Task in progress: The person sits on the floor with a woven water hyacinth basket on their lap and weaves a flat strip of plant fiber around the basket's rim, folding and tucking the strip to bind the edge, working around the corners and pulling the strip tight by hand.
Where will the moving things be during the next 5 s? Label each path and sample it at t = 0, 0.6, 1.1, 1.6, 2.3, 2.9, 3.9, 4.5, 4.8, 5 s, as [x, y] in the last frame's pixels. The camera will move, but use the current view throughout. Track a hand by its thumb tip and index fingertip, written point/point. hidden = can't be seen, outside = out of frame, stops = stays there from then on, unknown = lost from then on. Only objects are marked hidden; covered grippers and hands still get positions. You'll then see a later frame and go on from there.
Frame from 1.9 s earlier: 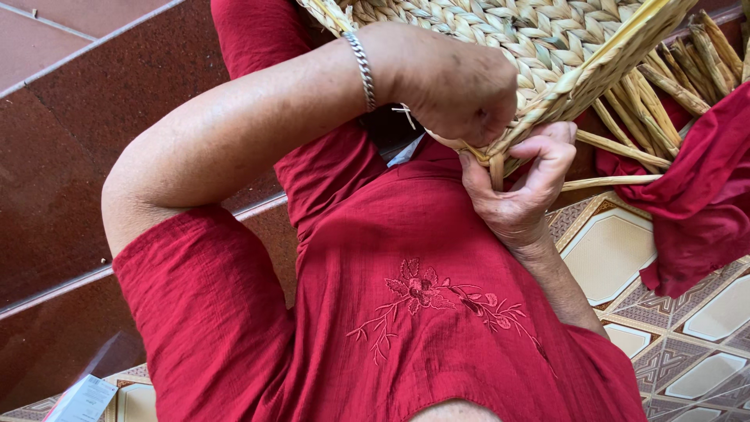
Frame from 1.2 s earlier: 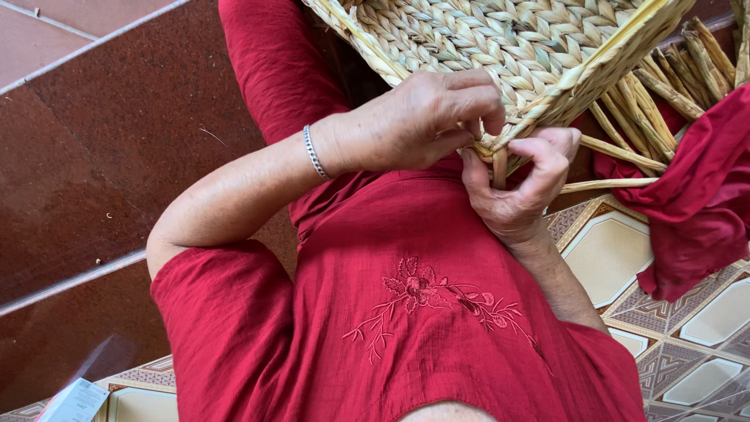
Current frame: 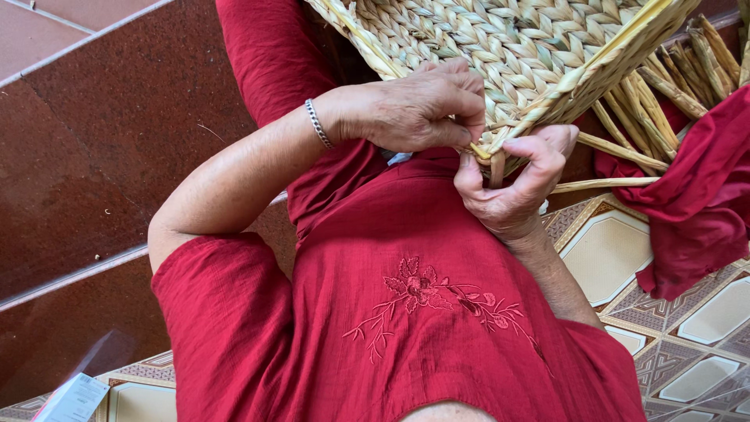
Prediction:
woven water hyacinth basket: [509, 49] [508, 49] [503, 53] [494, 56] [505, 63] [496, 47] [497, 36] [498, 49] stops
flat plant fiber strip: [497, 170] [485, 149] [484, 163] [463, 184] [462, 175] [469, 170] [458, 173] [477, 184] stops
left hand: [469, 150]/[465, 141] [469, 143]/[462, 137] [455, 180]/[475, 159] [449, 201]/[466, 183] [453, 161]/[460, 137] [459, 168]/[462, 148] [479, 120]/[471, 122] [472, 136]/[470, 127] [462, 145]/[473, 138] [462, 149]/[474, 138]
right hand: [469, 149]/[514, 142] [470, 154]/[463, 150] [462, 182]/[487, 180] [469, 154]/[495, 146] [455, 184]/[463, 182] [443, 198]/[448, 195] [457, 203]/[464, 196] [501, 170]/[524, 151] [495, 167]/[513, 152] [492, 160]/[513, 150]

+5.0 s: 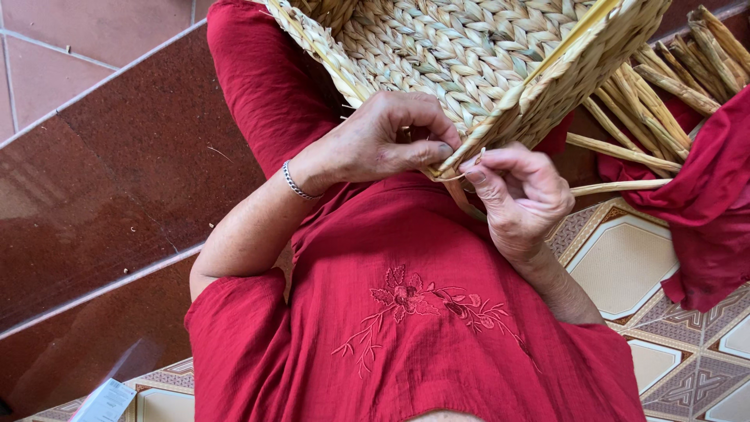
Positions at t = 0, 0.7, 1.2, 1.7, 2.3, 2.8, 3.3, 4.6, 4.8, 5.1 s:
flat plant fiber strip: [459, 192] [456, 192] [455, 192] [456, 191] [459, 197] [455, 192] [454, 197] [446, 216] [410, 229] [401, 205]
left hand: [442, 156]/[453, 145] [453, 155]/[462, 141] [452, 151]/[463, 140] [451, 154]/[461, 143] [454, 159]/[462, 142] [454, 159]/[462, 140] [449, 159]/[461, 141] [440, 177]/[433, 157] [447, 191]/[429, 162] [424, 150]/[420, 133]
right hand: [473, 166]/[492, 154] [454, 172]/[484, 161] [462, 167]/[486, 153] [474, 171]/[487, 171] [470, 166]/[487, 154] [463, 165]/[477, 157] [458, 175]/[466, 158] [435, 242]/[458, 236] [414, 270]/[424, 238] [448, 186]/[508, 133]

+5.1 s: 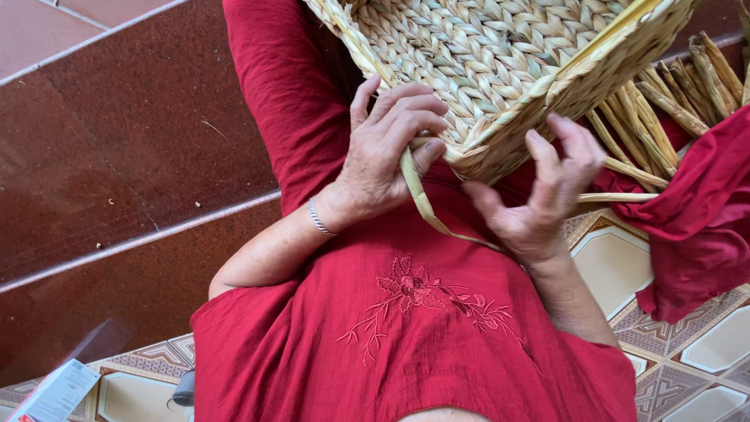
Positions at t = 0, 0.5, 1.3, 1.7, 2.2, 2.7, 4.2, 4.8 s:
woven water hyacinth basket: [492, 59] outside outside outside outside outside outside outside
flat plant fiber strip: [420, 197] [411, 89] outside outside outside stops
left hand: [443, 146]/[442, 129] [468, 37]/[467, 29] outside outside outside [607, 2]/outside outside outside
right hand: [459, 184]/[526, 136] [507, 116]/[602, 55] outside outside outside outside outside outside

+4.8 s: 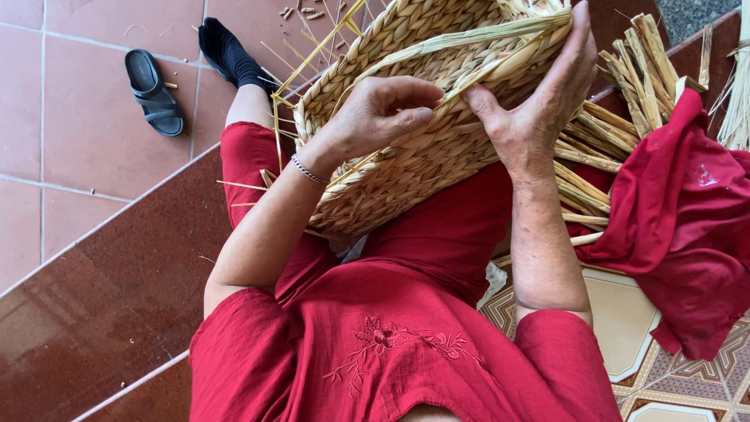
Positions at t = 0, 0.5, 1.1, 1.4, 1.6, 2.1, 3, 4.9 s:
flat plant fiber strip: [445, 41] [445, 41] [445, 41] [445, 41] [445, 41] [445, 41] [445, 41] outside
left hand: [430, 117]/[440, 93] [437, 106]/[446, 94] [418, 130]/[421, 110] [417, 136]/[419, 119] [423, 130]/[421, 114] [437, 112]/[438, 98] [467, 80]/[461, 77] outside
right hand: [470, 90]/[581, 20] [467, 107]/[584, 26] [459, 112]/[581, 35] [450, 134]/[567, 60] [443, 128]/[568, 52] [464, 114]/[575, 52] [511, 86]/[570, 35] [527, 75]/[545, 55]

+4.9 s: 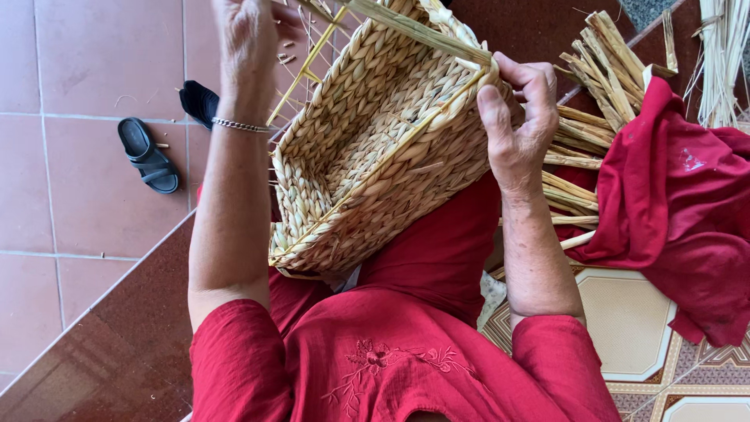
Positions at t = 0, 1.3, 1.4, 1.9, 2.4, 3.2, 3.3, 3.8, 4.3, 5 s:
woven water hyacinth basket: [387, 141] [386, 141] [387, 142] [388, 137] [388, 136] [387, 133] [388, 132] [387, 130] [387, 131] [392, 125]
flat plant fiber strip: [381, 14] [406, 20] [407, 18] [410, 25] [436, 26] [431, 28] [430, 25] [434, 21] [444, 26] [508, 114]
left hand: outside [431, 66]/[432, 55] [433, 64]/[432, 53] [454, 58]/[452, 43] [478, 67]/[469, 50] [469, 67]/[475, 40] [467, 65]/[471, 41] [470, 54]/[470, 35] [464, 90]/[463, 13] [463, 85]/[463, 19]
right hand: [478, 92]/[494, 69] [471, 89]/[499, 65] [472, 90]/[501, 66] [473, 93]/[512, 71] [468, 85]/[495, 87] [467, 86]/[486, 81] [469, 85]/[488, 81] [467, 82]/[491, 78] [471, 81]/[487, 83] [598, 225]/[608, 224]

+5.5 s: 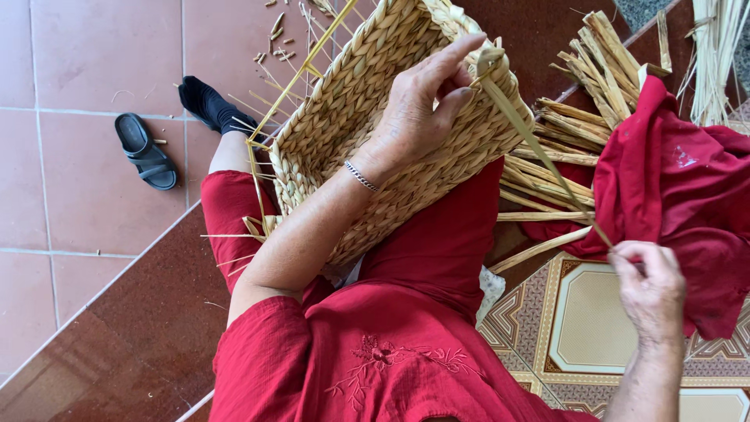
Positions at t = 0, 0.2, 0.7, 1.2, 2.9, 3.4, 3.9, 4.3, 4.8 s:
woven water hyacinth basket: [396, 127] [395, 125] [398, 125] [397, 127] [390, 140] [390, 142] [393, 140] stops
flat plant fiber strip: [530, 141] [516, 147] [499, 131] [496, 149] hidden [409, 31] [412, 32] [399, 42] [433, 42]
right hand: [614, 256]/[621, 259] [555, 253]/[561, 243] [491, 125]/[512, 158] [498, 163]/[493, 189] [488, 87]/[502, 71] [485, 91]/[504, 70] [483, 88]/[506, 87] [479, 90]/[491, 84] [502, 123]/[515, 126]

